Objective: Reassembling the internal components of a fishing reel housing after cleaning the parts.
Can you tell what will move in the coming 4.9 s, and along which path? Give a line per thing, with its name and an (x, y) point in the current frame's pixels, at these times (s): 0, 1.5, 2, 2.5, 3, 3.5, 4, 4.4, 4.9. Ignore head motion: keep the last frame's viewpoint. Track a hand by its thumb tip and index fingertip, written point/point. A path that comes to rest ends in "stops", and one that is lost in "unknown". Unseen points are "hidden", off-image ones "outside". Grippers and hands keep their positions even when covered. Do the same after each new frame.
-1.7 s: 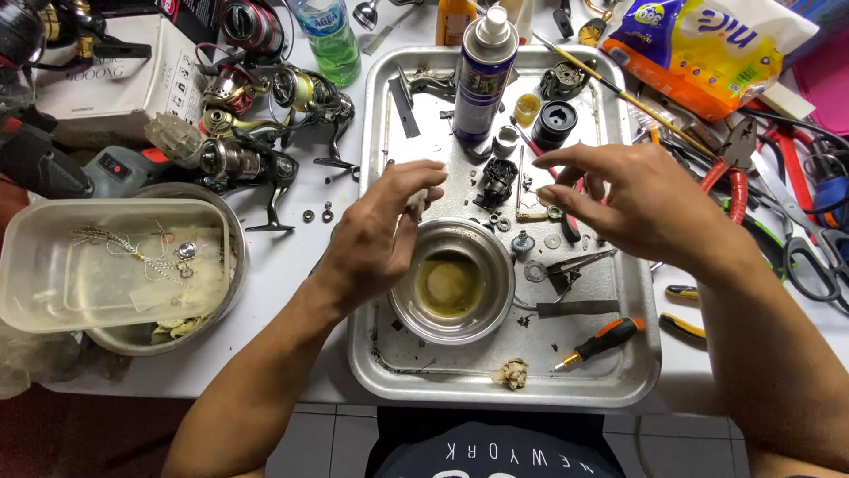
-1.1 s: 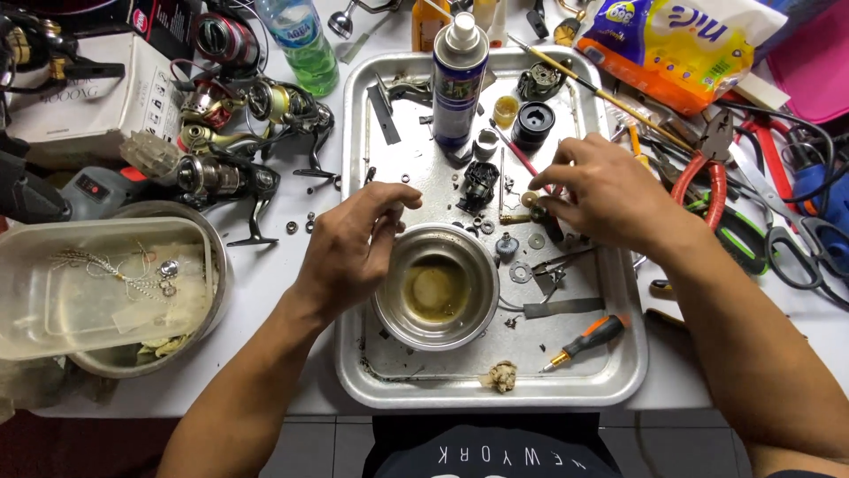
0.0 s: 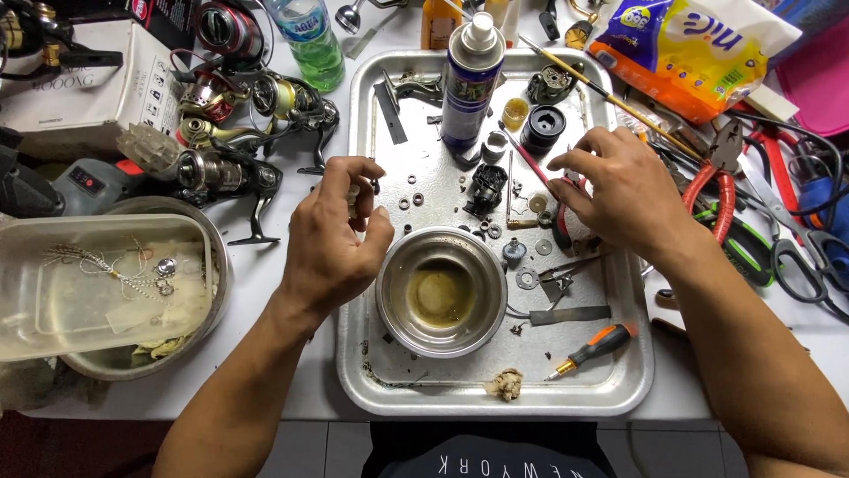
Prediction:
orange and black screwdriver: (592, 349) (592, 349) (592, 349) (592, 349) (592, 349) (592, 349) (592, 349) (581, 367) (556, 298)
small black reel lever with round end: (374, 185) hidden hidden (383, 191) (442, 265) (449, 288) stops
small white tissue wad: (354, 198) hidden (323, 192) hidden hidden hidden hidden hidden hidden
left hand: (377, 215)/(377, 175) (364, 167)/(357, 190) (364, 174)/(353, 178) (372, 192)/(370, 181) (428, 262)/(438, 255) (438, 293)/(437, 279) (441, 293)/(437, 285) (441, 295)/(443, 282) (440, 302)/(455, 283)
right hand: (558, 185)/(559, 169) (491, 210)/(477, 181) (402, 184)/(398, 176) (389, 198)/(395, 192) (466, 244)/(452, 255) (503, 281)/(484, 261) (549, 325)/(545, 316) (594, 372)/(581, 366) (567, 315)/(545, 292)

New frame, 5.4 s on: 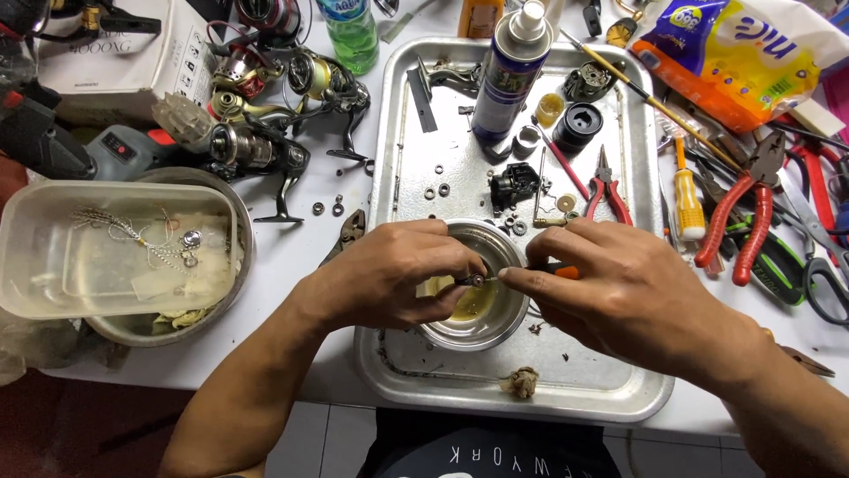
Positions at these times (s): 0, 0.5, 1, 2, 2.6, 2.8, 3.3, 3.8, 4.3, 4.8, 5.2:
orange and black screwdriver: (557, 271) (547, 273) (536, 275) (564, 277) (560, 285) (558, 285) (557, 276) (557, 276) (558, 280) hidden hidden
small black reel lever with round end: (470, 280) (478, 287) (467, 268) (467, 258) (473, 277) (472, 277) (473, 271) (474, 273) (470, 264) (468, 266) (462, 261)
left hand: (464, 290)/(478, 272) (460, 293)/(466, 292) (460, 275)/(468, 266) (455, 257)/(460, 252) (462, 274)/(462, 272) (463, 277)/(459, 272) (463, 270)/(452, 268) (463, 272)/(457, 269) (460, 270)/(471, 257) (459, 274)/(475, 260) (452, 270)/(458, 260)
right hand: (531, 292)/(504, 275) (519, 304)/(516, 301) (531, 293)/(497, 275) (519, 289)/(498, 263) (514, 300)/(490, 271) (513, 299)/(486, 276) (518, 281)/(491, 270) (519, 285)/(495, 272) (526, 295)/(497, 287) (530, 305)/(495, 275) (528, 297)/(505, 280)

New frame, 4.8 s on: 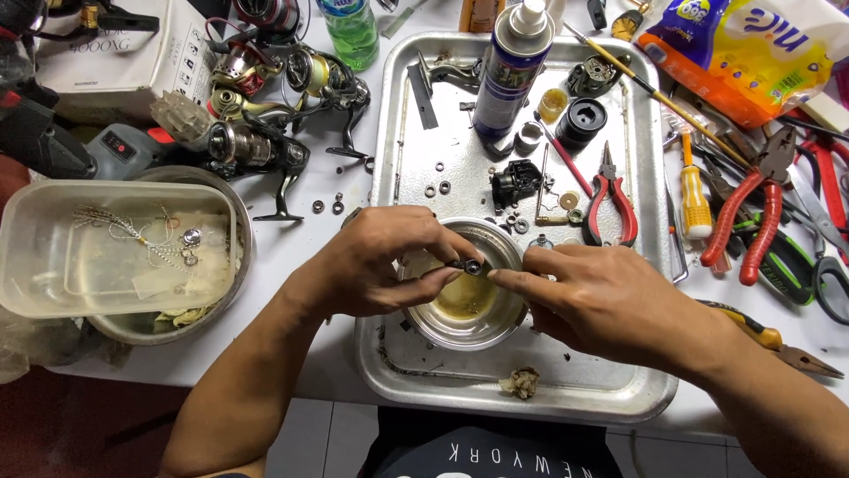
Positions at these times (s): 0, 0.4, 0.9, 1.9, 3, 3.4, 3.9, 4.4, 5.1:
small black reel lever with round end: (467, 266) (461, 261) (456, 256) (483, 265) (412, 153) (412, 164) stops
left hand: (458, 274)/(473, 260) (451, 269)/(456, 259) (447, 268)/(444, 258) (471, 271)/(468, 260) (406, 159)/(394, 165) (420, 177)/(410, 178) (458, 251)/(451, 240) (455, 250)/(450, 240) (452, 242)/(447, 237)
right hand: (531, 304)/(495, 273) (529, 296)/(506, 279) (514, 282)/(512, 284) (566, 347)/(550, 329) (565, 285)/(552, 253) (584, 236)/(585, 225) (508, 278)/(505, 260) (472, 280)/(481, 277) (490, 279)/(489, 284)

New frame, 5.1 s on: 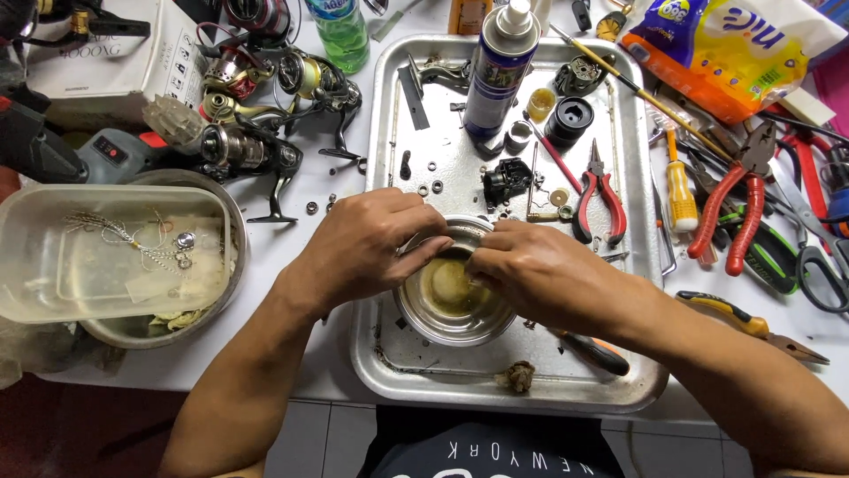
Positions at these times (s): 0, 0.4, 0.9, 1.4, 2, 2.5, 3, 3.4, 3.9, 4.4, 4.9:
left hand: (446, 239)/(441, 234) (450, 242)/(445, 239) (452, 243)/(446, 240) (455, 249)/(452, 246) (451, 248)/(448, 245) (433, 228)/(422, 218) (434, 235)/(424, 222) (435, 233)/(423, 220) (435, 231)/(423, 218) (425, 230)/(416, 218) (424, 232)/(417, 218)
right hand: (484, 275)/(484, 280) (483, 285)/(487, 287) (487, 281)/(477, 284) (479, 270)/(466, 265) (480, 269)/(468, 265) (481, 276)/(488, 275) (474, 273)/(476, 276) (476, 275)/(486, 279) (485, 266)/(490, 263) (455, 263)/(455, 262) (479, 277)/(476, 276)

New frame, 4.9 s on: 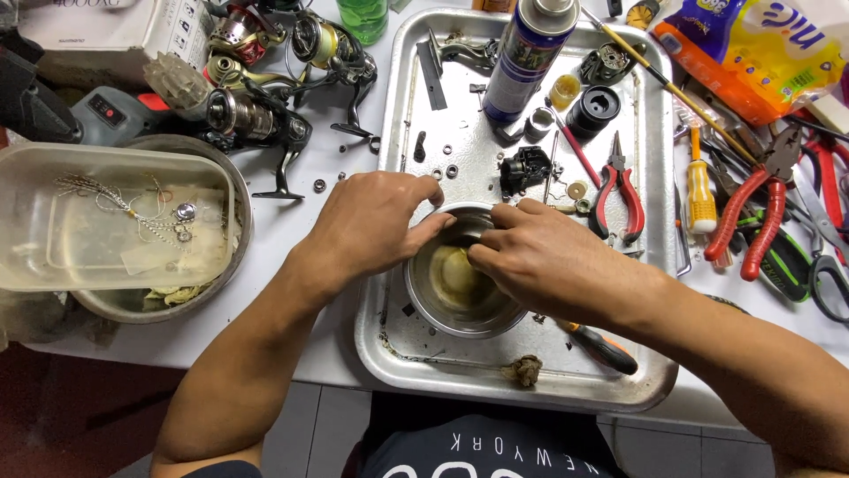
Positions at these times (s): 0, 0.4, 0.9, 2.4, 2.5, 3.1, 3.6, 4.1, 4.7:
left hand: (440, 216)/(433, 201) (444, 216)/(432, 200) (444, 216)/(434, 198) (445, 215)/(435, 198) (445, 216)/(435, 199) (445, 215)/(435, 198) (449, 215)/(438, 199) (483, 269)/(482, 260) (483, 252)/(488, 255)
right hand: (495, 267)/(491, 265) (495, 250)/(492, 248) (484, 262)/(486, 264) (484, 275)/(490, 276) (485, 271)/(491, 274) (485, 272)/(491, 277) (494, 273)/(499, 263) (498, 270)/(501, 245) (491, 254)/(500, 245)

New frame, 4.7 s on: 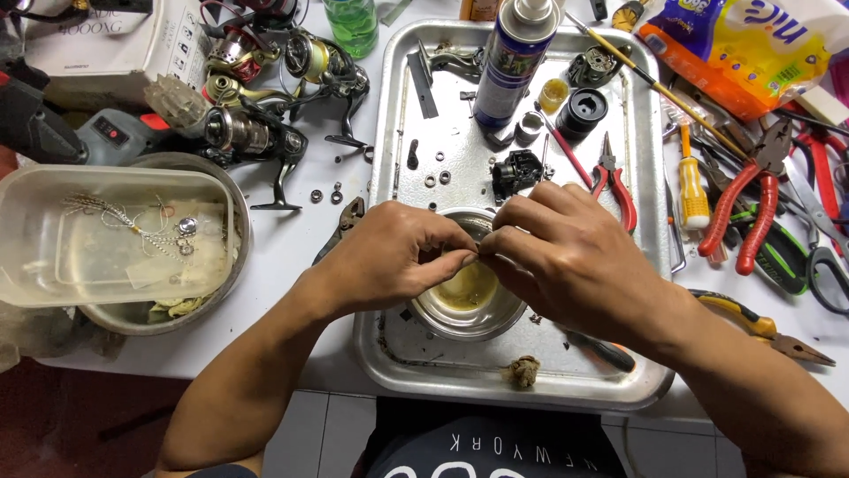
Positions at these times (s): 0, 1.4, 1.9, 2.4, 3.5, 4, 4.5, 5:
left hand: (472, 256)/(478, 258) (445, 229)/(442, 218) (470, 256)/(479, 256) (468, 257)/(475, 263) (464, 262)/(473, 271) (465, 262)/(469, 271) (465, 263)/(467, 270) (463, 252)/(465, 260)
right hand: (479, 257)/(487, 248) (469, 273)/(470, 272) (489, 253)/(494, 245) (487, 255)/(490, 248) (489, 257)/(488, 261) (499, 262)/(488, 243) (499, 259)/(480, 239) (559, 269)/(542, 250)

